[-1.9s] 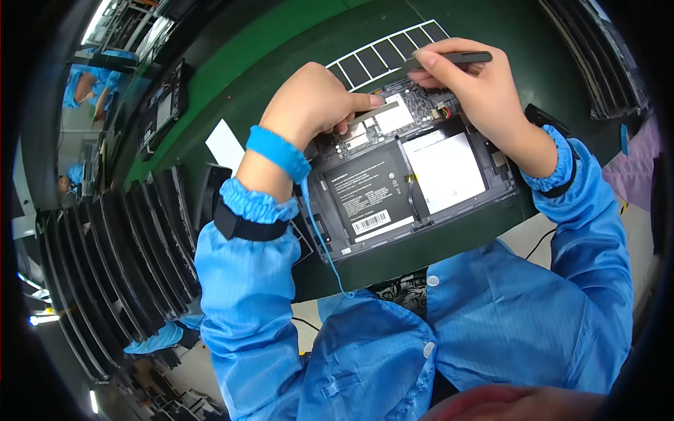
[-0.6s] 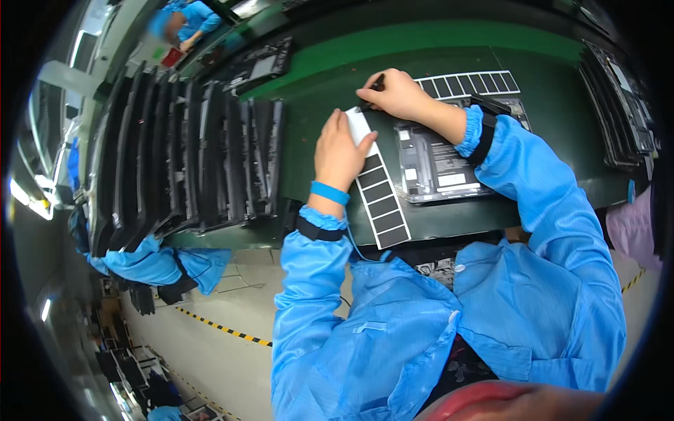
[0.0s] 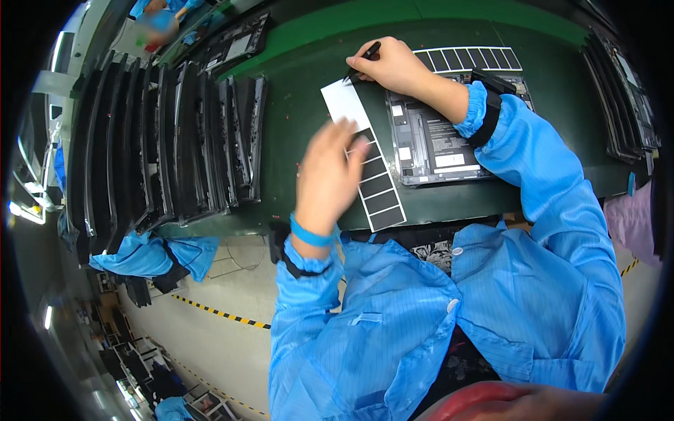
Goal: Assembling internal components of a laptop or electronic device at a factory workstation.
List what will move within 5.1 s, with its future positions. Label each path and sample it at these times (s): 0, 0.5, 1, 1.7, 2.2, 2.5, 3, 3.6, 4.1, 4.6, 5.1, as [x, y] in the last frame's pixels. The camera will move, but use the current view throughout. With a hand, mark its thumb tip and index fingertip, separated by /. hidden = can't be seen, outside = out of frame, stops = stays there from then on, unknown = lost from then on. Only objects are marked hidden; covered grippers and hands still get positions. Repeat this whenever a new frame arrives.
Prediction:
black tweezers: [362, 60] [356, 80] [355, 82] [389, 51] [469, 73] [471, 80] [469, 78] [469, 72] [360, 83] [355, 91] [519, 61]
half-used white strip of black stickers: [366, 154] [340, 132] [341, 133] [342, 134] [337, 132] [337, 132] [337, 132] [337, 132] [347, 133] [347, 135] [337, 122]
small black sticker: hidden hidden [339, 112] [354, 85] [433, 92] [434, 99] [434, 94] hidden hidden hidden hidden
small black sticker: hidden hidden hidden hidden [336, 119] [336, 119] [336, 119] [336, 119] [336, 119] [338, 119] [484, 76]
left hand: [362, 146]/[348, 122] [354, 136]/[329, 113] unknown
right hand: [349, 61]/[356, 66] [344, 87]/[351, 85] [343, 89]/[348, 86] [372, 54]/[369, 57] [460, 72]/[451, 74] [463, 78]/[456, 79] [466, 73]/[460, 74] [463, 65]/[456, 68] [346, 88]/[353, 85] [344, 96]/[346, 94] [512, 55]/[504, 53]

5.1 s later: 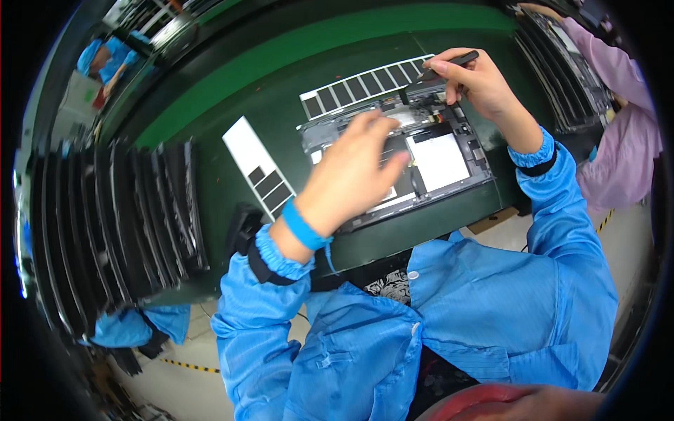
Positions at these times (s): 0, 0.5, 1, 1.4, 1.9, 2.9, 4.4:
black tweezers: [442, 68] [456, 94] [454, 93] [459, 83] [481, 135] hidden [594, 152]
open laptop chassis with battery: [398, 160] [398, 160] [398, 160] [398, 160] [396, 156] [238, 65] [238, 65]
open laptop chassis with battery: hidden hidden hidden hidden hidden [573, 50] [548, 64]
small black sticker: [403, 97] [425, 117] [423, 117] [424, 113] [425, 109] hidden hidden
left hand: [400, 156]/[392, 124] [444, 183]/[454, 160] [441, 178]/[449, 155] [445, 179]/[452, 139] [334, 216]/[321, 187] [307, 221]/[281, 194] [511, 44]/[506, 43]
right hand: [433, 65]/[424, 64] [455, 89]/[446, 93] [452, 89]/[444, 90] [453, 83]/[443, 84] [472, 143]/[468, 124] [474, 29]/[480, 8] [586, 132]/[589, 115]

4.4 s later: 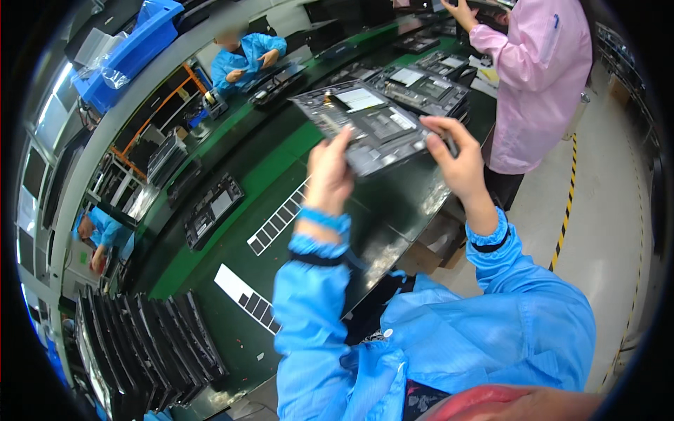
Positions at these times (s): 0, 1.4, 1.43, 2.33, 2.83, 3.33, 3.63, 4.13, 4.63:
black tweezers: [448, 142] [269, 212] [269, 212] [275, 191] [324, 204] stops
open laptop chassis with battery: [363, 124] [336, 266] stops
small black sticker: hidden [263, 237] [263, 237] [261, 226] [309, 234] stops
left hand: [345, 128]/[349, 125] [276, 246]/[268, 239] [276, 246]/[267, 239] [269, 242]/[265, 241] [306, 237]/[306, 243] [306, 236]/[306, 246] [305, 237]/[304, 247] stops
right hand: [426, 137]/[427, 120] [262, 214]/[269, 216] [263, 214]/[268, 215] [269, 191]/[272, 192] [318, 203]/[318, 205] stops

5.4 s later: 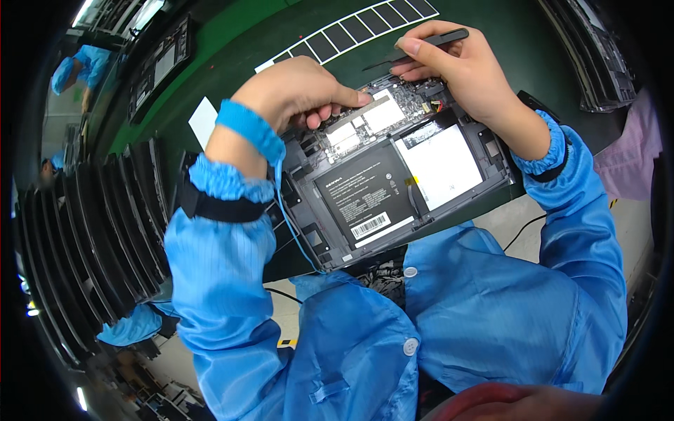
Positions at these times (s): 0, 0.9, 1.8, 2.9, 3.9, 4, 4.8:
black tweezers: [417, 51] [253, 108] [242, 133] [368, 92] [242, 137] [240, 143] [251, 125]
small black sticker: hidden [238, 170] [238, 168] [328, 134] hidden hidden hidden
left hand: [368, 100]/[331, 108] [259, 194]/[229, 170] unknown
right hand: [406, 47]/[398, 46] [241, 119]/[255, 107] [231, 146]/[238, 134] [355, 94]/[350, 91] [235, 149]/[249, 135] [226, 156]/[240, 140] [232, 139]/[236, 132]

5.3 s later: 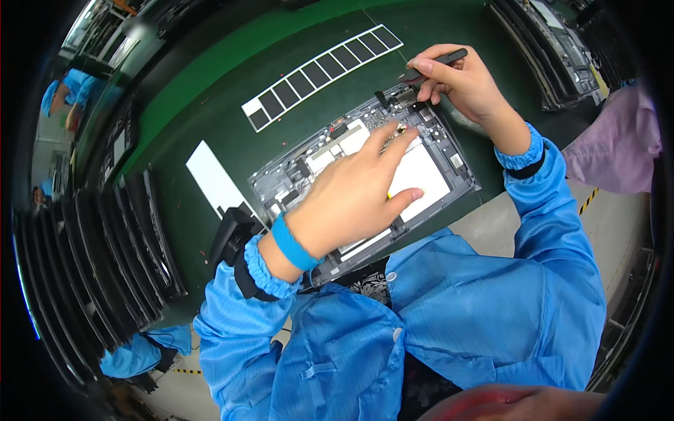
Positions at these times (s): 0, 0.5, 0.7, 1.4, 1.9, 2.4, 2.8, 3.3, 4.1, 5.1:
black tweezers: [427, 69] [419, 86] [418, 87] [417, 68] [457, 127] [271, 0] [205, 35] outside [461, 109] [290, 69]
open laptop chassis with battery: [365, 184] [365, 184] [365, 184] [365, 184] [357, 187] [170, 85] [126, 121] stops
open laptop chassis with battery: hidden hidden hidden hidden outside outside outside outside [343, 179] [362, 173]
small black sticker: [382, 100] [383, 119] [383, 120] [383, 120] [383, 120] hidden hidden hidden hidden hidden
left hand: [413, 189]/[411, 140] [410, 199]/[416, 169] [407, 200]/[414, 172] [409, 191]/[410, 134] [340, 274]/[318, 237] [275, 239]/[242, 215] [286, 238]/[253, 213] [286, 241]/[253, 217] [300, 231]/[254, 197] [281, 141]/[270, 112]
right hand: [420, 65]/[409, 66] [414, 83]/[405, 85] [415, 83]/[405, 83] [416, 62]/[400, 63] [444, 141]/[436, 112] [257, 12]/outside [198, 49]/[200, 33] outside [447, 119]/[442, 91] [275, 72]/[286, 78]

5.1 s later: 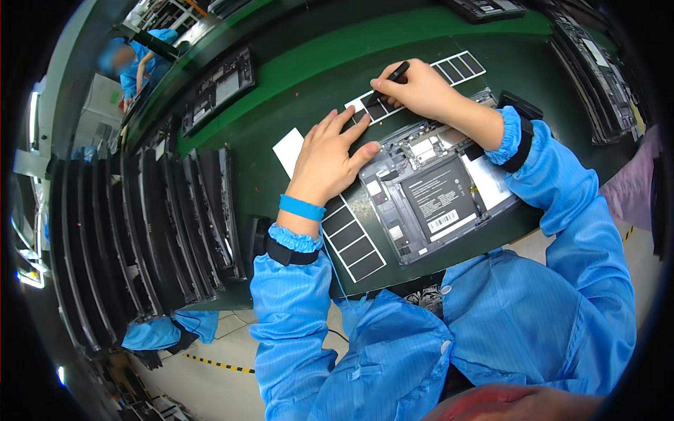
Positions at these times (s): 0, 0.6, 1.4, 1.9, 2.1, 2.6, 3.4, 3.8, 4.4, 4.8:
black tweezers: [388, 82] [384, 88] [468, 102] [472, 101] [470, 104] [471, 100] [476, 88] [367, 145] [322, 167] [441, 109]
small black sticker: [362, 114] [358, 116] [434, 125] [434, 123] [433, 124] [428, 123] hidden hidden hidden hidden
small black sticker: hidden hidden hidden hidden hidden hidden hidden hidden [307, 204] [400, 142]
left hand: [377, 146]/[365, 119] [369, 140]/[363, 119] [422, 129]/[410, 137] [431, 125]/[421, 134] [432, 126]/[419, 137] [431, 124]/[415, 135] [418, 125]/[398, 142] [336, 213]/[307, 194] [349, 213]/[297, 180] [365, 216]/[338, 183]
right hand: [375, 82]/[381, 90] [375, 90]/[376, 89] [467, 96]/[460, 93] [465, 103]/[461, 101] [461, 104]/[456, 105] [457, 103]/[455, 101] [470, 82]/[461, 83] [356, 154]/[358, 150] [314, 174]/[316, 169] [432, 107]/[424, 106]

